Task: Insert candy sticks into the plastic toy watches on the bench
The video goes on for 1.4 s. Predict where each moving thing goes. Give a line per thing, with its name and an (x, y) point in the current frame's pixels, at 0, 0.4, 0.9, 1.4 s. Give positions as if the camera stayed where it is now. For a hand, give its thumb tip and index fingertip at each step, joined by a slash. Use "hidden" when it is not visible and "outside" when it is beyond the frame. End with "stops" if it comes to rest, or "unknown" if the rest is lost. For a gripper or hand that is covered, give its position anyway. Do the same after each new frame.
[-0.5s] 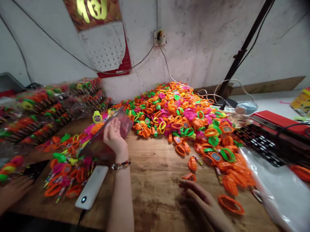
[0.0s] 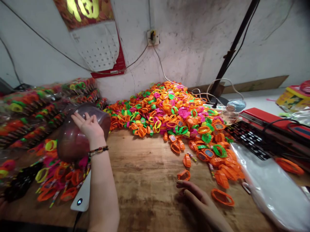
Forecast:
translucent dark purple basin: (83, 134) (83, 133) (84, 127) (70, 129)
left hand: (93, 118)/(69, 112) (61, 119)/(71, 113) (64, 138)/(67, 127) (62, 153)/(65, 151)

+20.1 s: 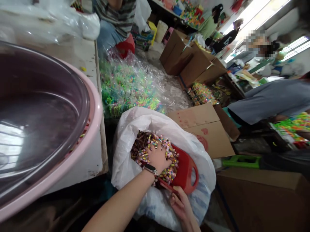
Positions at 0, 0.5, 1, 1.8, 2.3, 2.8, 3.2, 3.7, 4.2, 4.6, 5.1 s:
red plastic scoop: (177, 169) (186, 178) (198, 184) outside hidden hidden hidden hidden hidden hidden hidden
bunch of wrapped candy sticks: (162, 158) (170, 160) (173, 163) (119, 143) hidden hidden hidden hidden hidden hidden hidden
left hand: (171, 161)/(164, 149) (185, 165)/(176, 149) (194, 171)/(184, 149) (155, 125)/(108, 65) unknown
right hand: (173, 186)/(170, 189) (178, 194)/(172, 191) (185, 203)/(184, 205) unknown

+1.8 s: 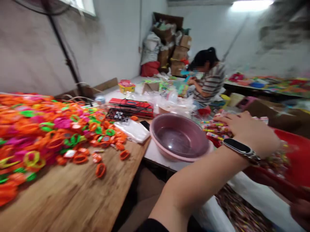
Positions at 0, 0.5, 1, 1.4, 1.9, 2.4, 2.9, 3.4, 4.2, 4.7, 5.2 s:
red plastic scoop: (220, 177) (168, 137) (131, 137) (133, 136) (137, 136) (138, 136) (137, 137) (130, 132) (139, 124) (125, 125) (107, 126)
bunch of wrapped candy sticks: (247, 143) (144, 138) (113, 141) (116, 139) (122, 137) (124, 136) (124, 136) (116, 133) (124, 128) (114, 136) (104, 144)
left hand: (274, 136)/(249, 120) (151, 129)/(136, 122) (119, 134)/(110, 126) (121, 130)/(116, 121) (101, 209)/(82, 201) (129, 216)/(133, 199) (137, 231)/(141, 219) (98, 151)/(101, 148) (100, 155)/(99, 150) (127, 158)/(115, 148) (122, 157)/(114, 149)

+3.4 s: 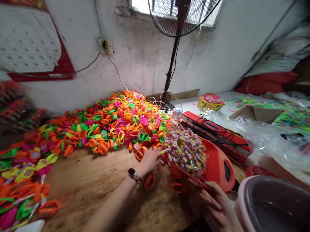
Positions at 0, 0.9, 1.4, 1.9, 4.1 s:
red plastic scoop: (206, 162) (224, 160) (204, 150) (183, 140) hidden
bunch of wrapped candy sticks: (185, 150) (197, 151) (181, 152) (167, 152) (163, 149)
left hand: (159, 154)/(162, 152) (158, 157)/(158, 151) (184, 186)/(177, 166) (176, 177)/(174, 165) (195, 159)/(193, 156)
right hand: (203, 182)/(208, 187) (219, 184)/(227, 191) unknown

